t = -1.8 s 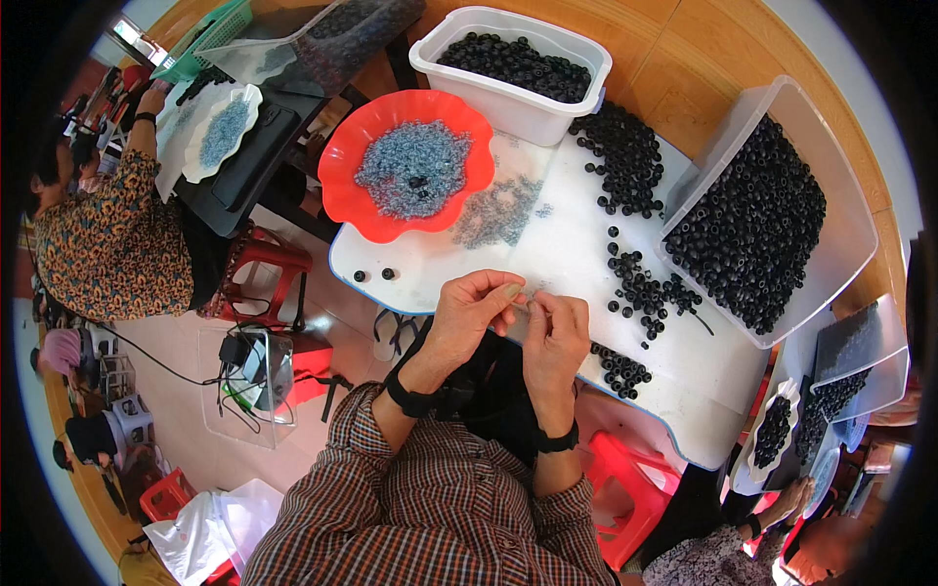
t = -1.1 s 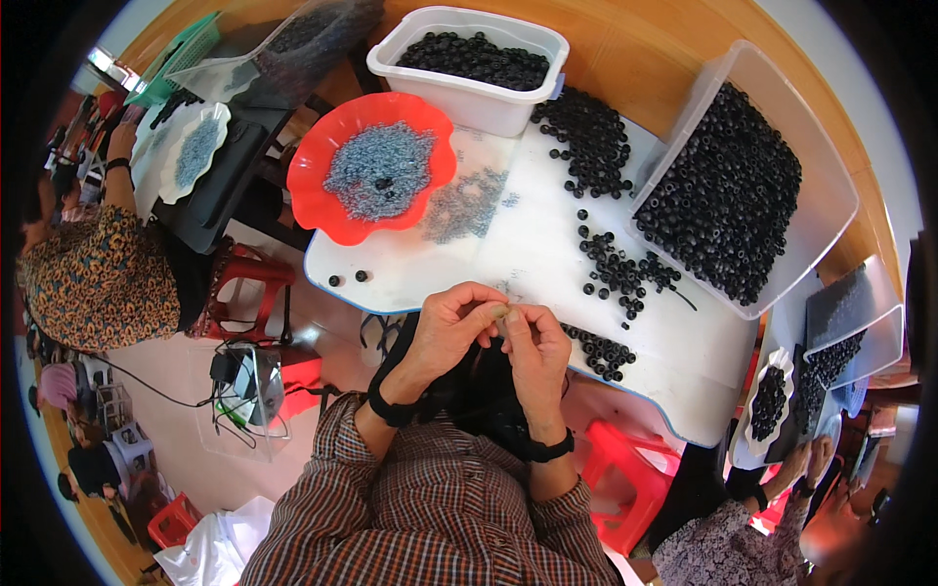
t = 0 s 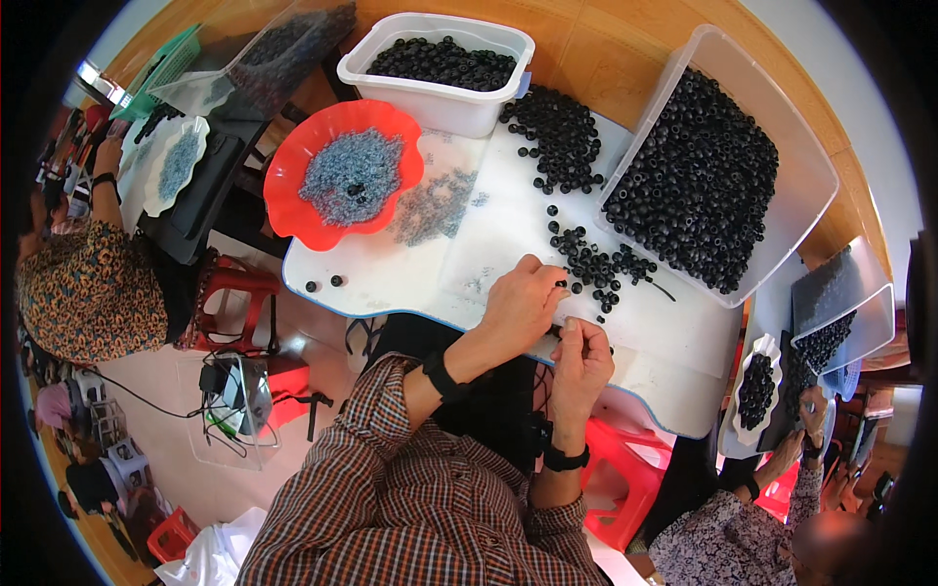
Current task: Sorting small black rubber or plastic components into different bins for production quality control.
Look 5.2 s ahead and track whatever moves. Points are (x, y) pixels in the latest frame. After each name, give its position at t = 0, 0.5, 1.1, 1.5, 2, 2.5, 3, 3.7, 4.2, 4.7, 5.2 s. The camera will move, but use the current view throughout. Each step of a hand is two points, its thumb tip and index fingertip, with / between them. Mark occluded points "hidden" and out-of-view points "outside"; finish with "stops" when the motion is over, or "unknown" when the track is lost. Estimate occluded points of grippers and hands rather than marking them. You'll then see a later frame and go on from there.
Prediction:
black plastic ring: (561, 284) (552, 294) (541, 306) (539, 314) (533, 319) (530, 329) (536, 337) (534, 333) (531, 324) (527, 320) (526, 319)
small black plastic cap: hidden hidden hidden hidden hidden hidden hidden (577, 316) (554, 318) (548, 322) (538, 322)
left hand: (559, 288)/(561, 277) (555, 298)/(556, 285) (529, 302)/(542, 294) (525, 305)/(542, 301) (522, 313)/(536, 308) (519, 319)/(536, 319) (526, 329)/(542, 327) (522, 323)/(538, 322) (516, 313)/(535, 312) (509, 308)/(531, 307) (509, 308)/(529, 305)
right hand: (572, 324)/(566, 328) (570, 327)/(564, 328) (563, 327)/(560, 329) (553, 326)/(551, 326) (539, 328)/(543, 329) (551, 329)/(555, 333) (603, 323)/(608, 320) (580, 323)/(581, 307) (557, 323)/(557, 309) (549, 328)/(551, 314) (533, 329)/(539, 319)

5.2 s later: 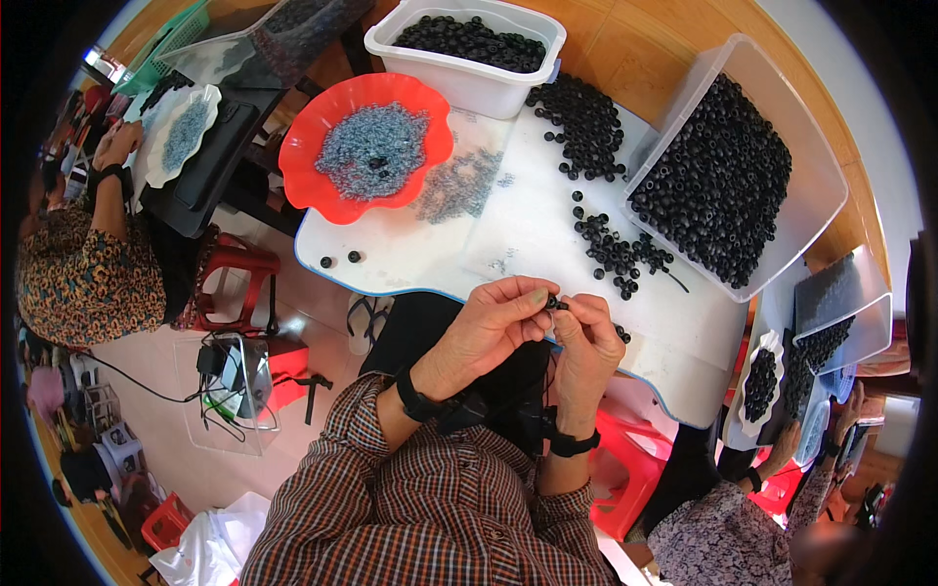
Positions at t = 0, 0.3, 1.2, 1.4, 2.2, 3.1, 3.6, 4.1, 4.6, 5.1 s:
left hand: (535, 290)/(554, 288) (537, 293)/(555, 289) (534, 294)/(549, 286) (534, 292)/(551, 286) (536, 294)/(552, 288) (533, 296)/(546, 288) (532, 296)/(546, 288) (538, 300)/(545, 290) (523, 288)/(541, 280) (515, 288)/(540, 280)

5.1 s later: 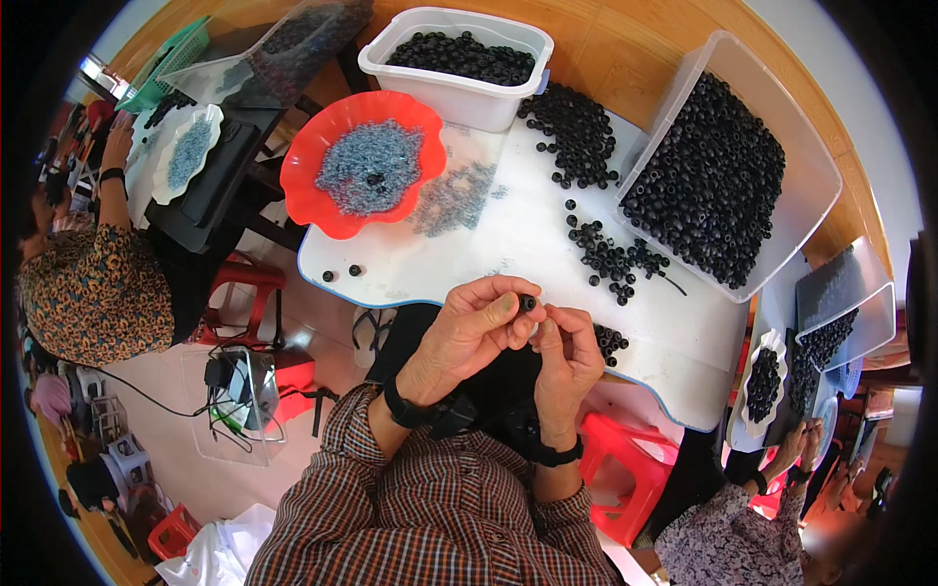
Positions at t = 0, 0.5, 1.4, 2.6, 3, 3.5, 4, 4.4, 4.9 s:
left hand: (508, 297)/(533, 288) (527, 309)/(542, 298) (512, 287)/(539, 275) (486, 260)/(489, 256) (495, 284)/(493, 271) (496, 283)/(489, 272) (495, 284)/(494, 279) (534, 309)/(536, 298) (574, 300)/(575, 297)
right hand: (545, 320)/(546, 311) (542, 318)/(541, 294) (545, 323)/(541, 289) (572, 324)/(576, 318) (549, 320)/(554, 313) (531, 320)/(534, 314) (526, 321)/(529, 313) (545, 320)/(546, 308) (581, 325)/(583, 317)

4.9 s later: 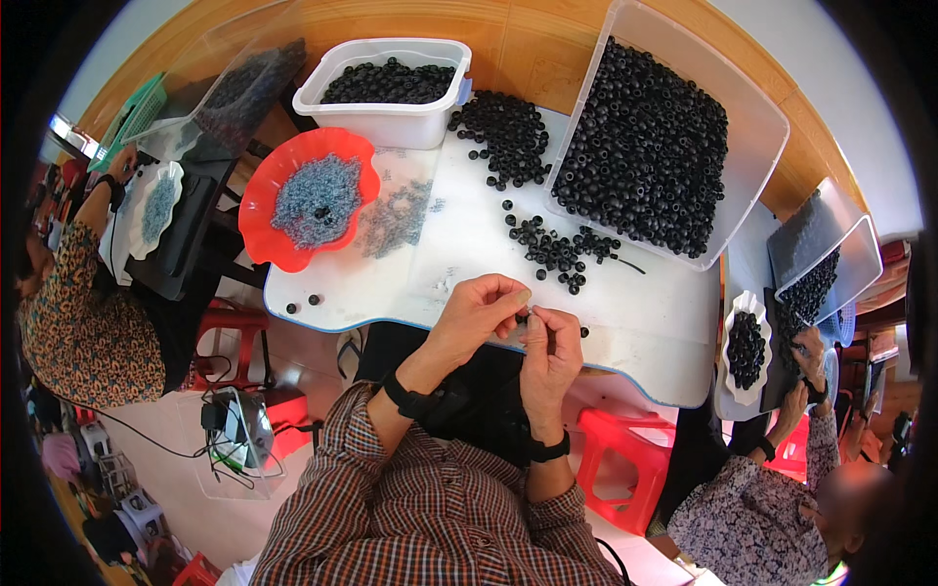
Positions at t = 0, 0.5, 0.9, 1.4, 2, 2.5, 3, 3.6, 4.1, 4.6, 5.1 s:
black plastic ring: hidden hidden (535, 286) (512, 303) (481, 316) (458, 326) (452, 319) (453, 320) (451, 314) (453, 302) (454, 304)
small black plastic cap: hidden hidden hidden hidden hidden hidden hidden hidden (497, 283) (480, 299) (468, 301)
left hand: (524, 297)/(527, 294) (549, 278)/(535, 271) (531, 285)/(534, 275) (495, 300)/(513, 290) (469, 314)/(485, 303) (446, 325)/(462, 317) (439, 316)/(456, 308) (441, 317)/(457, 309) (438, 309)/(457, 302) (436, 298)/(455, 288) (438, 301)/(454, 289)
right hand: (536, 321)/(536, 312) (557, 325)/(557, 317) (555, 325)/(555, 317) (526, 318)/(525, 307) (487, 326)/(489, 318) (466, 332)/(469, 329) (542, 268)/(544, 257) (535, 262)/(541, 256) (501, 291)/(502, 281) (479, 306)/(481, 296) (466, 312)/(469, 302)

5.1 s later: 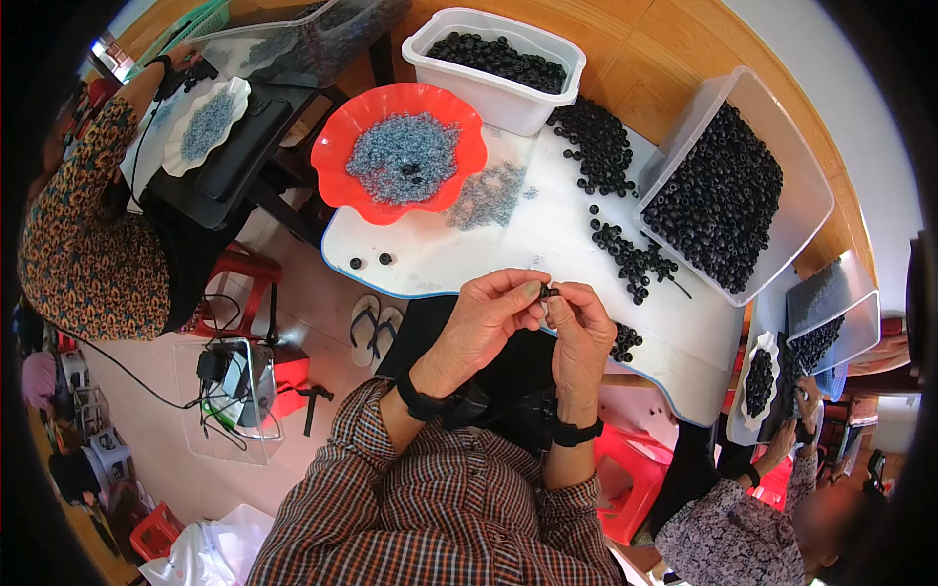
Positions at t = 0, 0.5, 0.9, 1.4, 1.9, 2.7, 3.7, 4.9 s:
left hand: (530, 286)/(545, 277) (532, 286)/(547, 278) (532, 289)/(546, 278) (527, 290)/(543, 280) (529, 293)/(543, 282) (524, 293)/(534, 286) (521, 291)/(533, 284) (538, 100)/(549, 108)

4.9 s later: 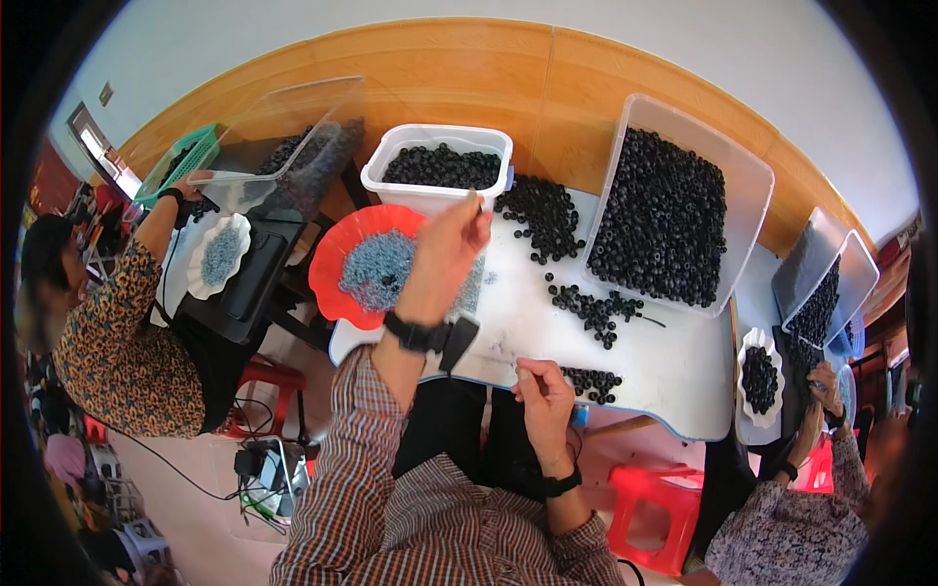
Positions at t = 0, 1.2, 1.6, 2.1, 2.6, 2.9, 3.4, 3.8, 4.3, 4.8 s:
black plastic ring: hidden hidden hidden hidden hidden (543, 328) (538, 353) (533, 359) (522, 355) (517, 354)
left hand: (466, 198)/(478, 202) (501, 338)/(498, 332) (536, 349)/(534, 358) (546, 308)/(551, 296) (544, 311)/(542, 301) (537, 324)/(545, 321) (528, 347)/(541, 342) (523, 354)/(535, 350) (513, 348)/(527, 348) (507, 344)/(522, 346)
right hand: (521, 371)/(517, 365) (521, 371)/(519, 362) (538, 366)/(541, 356) (553, 367)/(554, 362) (553, 367)/(555, 362) (558, 364)/(560, 361) (550, 363)/(550, 357) (541, 367)/(545, 361) (539, 350)/(539, 350) (565, 321)/(565, 307)

